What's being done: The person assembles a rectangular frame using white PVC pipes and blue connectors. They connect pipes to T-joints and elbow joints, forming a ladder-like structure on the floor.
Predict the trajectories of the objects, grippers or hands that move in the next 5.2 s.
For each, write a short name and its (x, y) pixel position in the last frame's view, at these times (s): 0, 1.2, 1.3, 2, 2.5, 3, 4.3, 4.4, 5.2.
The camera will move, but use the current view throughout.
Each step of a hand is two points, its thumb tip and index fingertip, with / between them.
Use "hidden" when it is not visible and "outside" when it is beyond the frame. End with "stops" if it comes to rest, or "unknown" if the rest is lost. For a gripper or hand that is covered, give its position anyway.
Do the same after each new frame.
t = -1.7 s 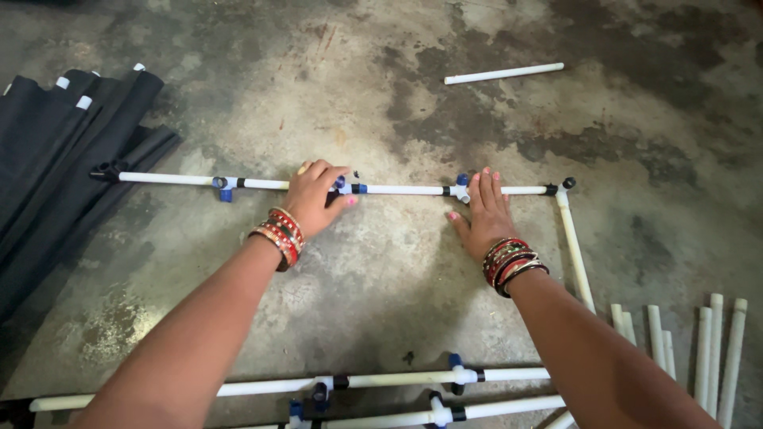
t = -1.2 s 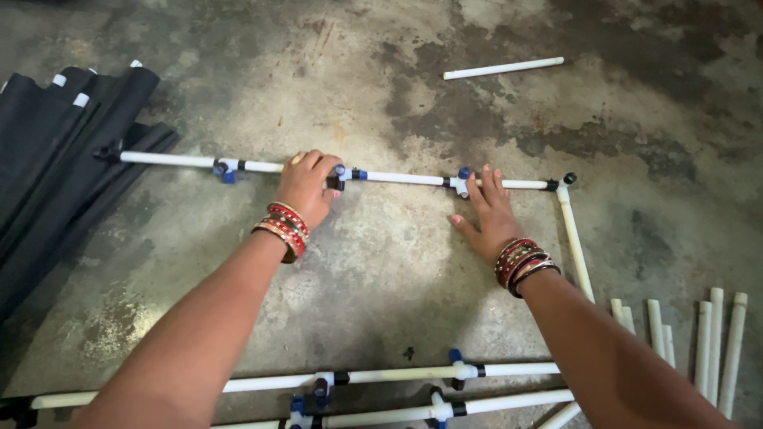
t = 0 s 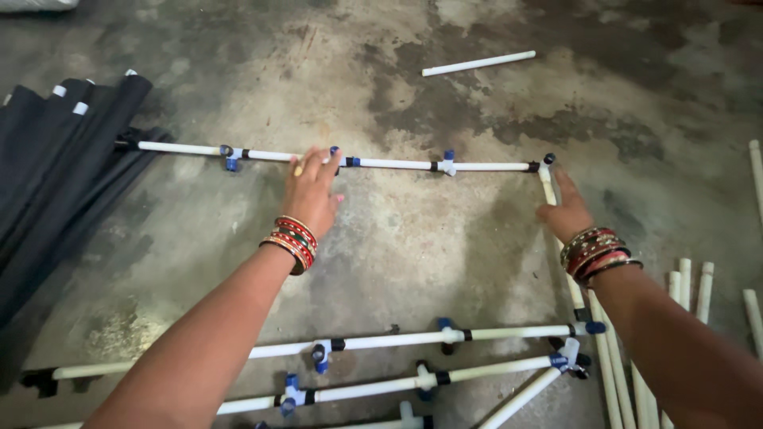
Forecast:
long white pipe rail with connectors and white corner joint: (334, 161) (331, 196) stops
long white pipe rail with connectors and blue end joint: (324, 346) (321, 374) (321, 371) (327, 351) (325, 349) (329, 349) (324, 334) stops
short white pipe: (620, 375) (620, 375) (620, 375) (620, 375) (620, 375) (620, 375) (598, 335) (630, 329) (478, 260)
left hand: (339, 199)/(338, 156) (393, 335)/(391, 330) (396, 334)/(394, 329) (402, 330)/(398, 324) (403, 333)/(399, 328) (390, 342)/(382, 327) (398, 315)/(396, 301) (399, 315)/(397, 302) (455, 303)/(456, 290)
right hand: (542, 210)/(561, 172) (453, 340)/(456, 325) (456, 341)/(459, 325) (455, 330)/(458, 314) (461, 335)/(467, 326) (467, 338)/(465, 319) (597, 345)/(609, 357) (622, 347)/(627, 359) (483, 267)/(482, 264)

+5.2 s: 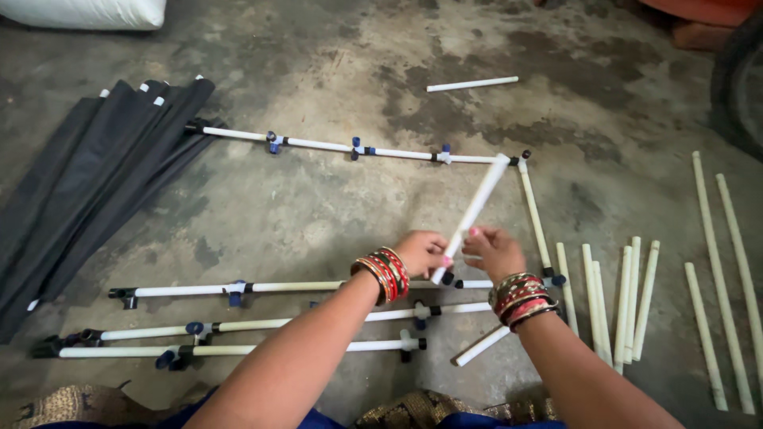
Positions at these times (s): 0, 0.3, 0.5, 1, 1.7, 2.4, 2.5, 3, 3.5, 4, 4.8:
long white pipe rail with connectors and white corner joint: (359, 150) (359, 150) (359, 150) (359, 150) (359, 150) (359, 150) (359, 150) (357, 131) (357, 136) (354, 137) (352, 142)
short white pipe: (470, 219) (407, 193) (413, 201) (423, 210) (439, 211) (437, 226) (437, 226) (438, 210) (446, 212) stops
left hand: (450, 262)/(451, 254) (428, 242)/(422, 233) (434, 248)/(427, 240) (441, 253)/(436, 251) (446, 260)/(439, 259) (414, 235)/(415, 231) (402, 211)/(402, 209) (409, 161)/(417, 148) (407, 149)/(415, 146) (404, 149)/(409, 150) (398, 157)/(407, 151)
right hand: (474, 233)/(473, 233) (456, 298)/(456, 279) (452, 299)/(456, 282) (453, 296)/(458, 284) (457, 296)/(455, 284) (471, 241)/(466, 235) (458, 228)/(463, 224) (435, 221)/(442, 208) (443, 226)/(450, 214) stops

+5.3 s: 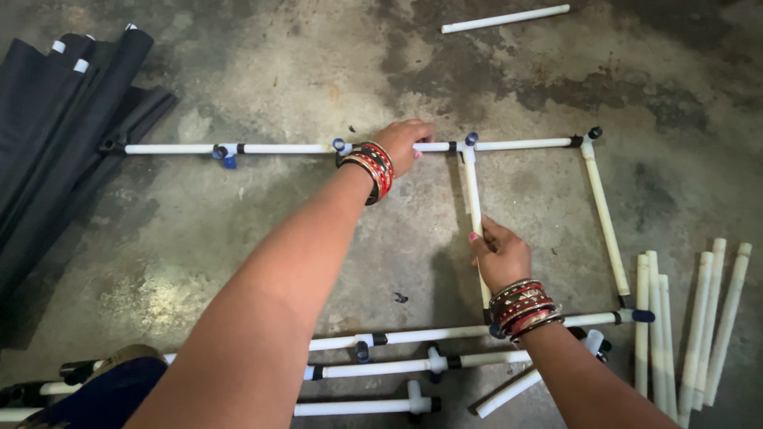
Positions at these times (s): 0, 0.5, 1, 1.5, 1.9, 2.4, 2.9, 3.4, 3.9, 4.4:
long white pipe rail with connectors and white corner joint: (346, 149) (349, 151) (348, 151) (349, 148) (349, 151) (351, 149) (351, 123) (353, 131) (356, 121) (364, 127)
long white pipe rail with connectors and blue end joint: (364, 341) (364, 341) (364, 341) (364, 341) (364, 341) (359, 340) (371, 299) (371, 295) (366, 285) (379, 287)
short white pipe: (477, 231) (480, 236) (480, 236) (480, 236) (480, 236) (482, 231) (481, 191) (478, 197) (477, 188) (482, 191)
white end cross pipe: (607, 225) (607, 225) (607, 225) (607, 225) (607, 225) (608, 225) (596, 172) (598, 184) (597, 179) (599, 187)
left hand: (419, 152)/(428, 143) (420, 156)/(425, 149) (420, 154)/(431, 145) (425, 153)/(435, 146) (424, 159)/(434, 147) (414, 147)/(415, 146) (416, 129)/(415, 121) (442, 288)/(433, 265) (414, 289)/(413, 279) (406, 294)/(406, 273)
right hand: (473, 235)/(476, 216) (515, 179)/(516, 151) (497, 155)/(501, 146) (494, 152)/(497, 144) (545, 150)/(568, 122) (601, 109)/(597, 123) (606, 119)/(603, 133) (649, 214)/(629, 227) (642, 221)/(615, 242) (609, 229)/(632, 223)

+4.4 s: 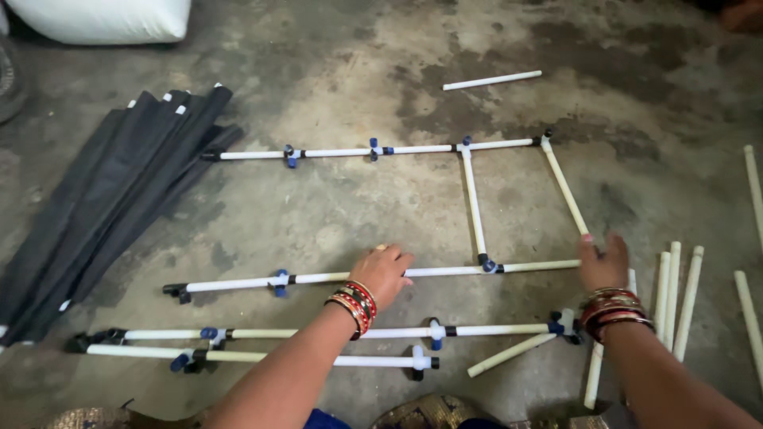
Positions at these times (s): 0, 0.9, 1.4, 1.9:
left hand: (410, 282)/(410, 265) (388, 278)/(388, 265) (382, 281)/(393, 262) (405, 280)/(393, 260)
right hand: (584, 238)/(605, 235) (481, 296)/(508, 245) stops

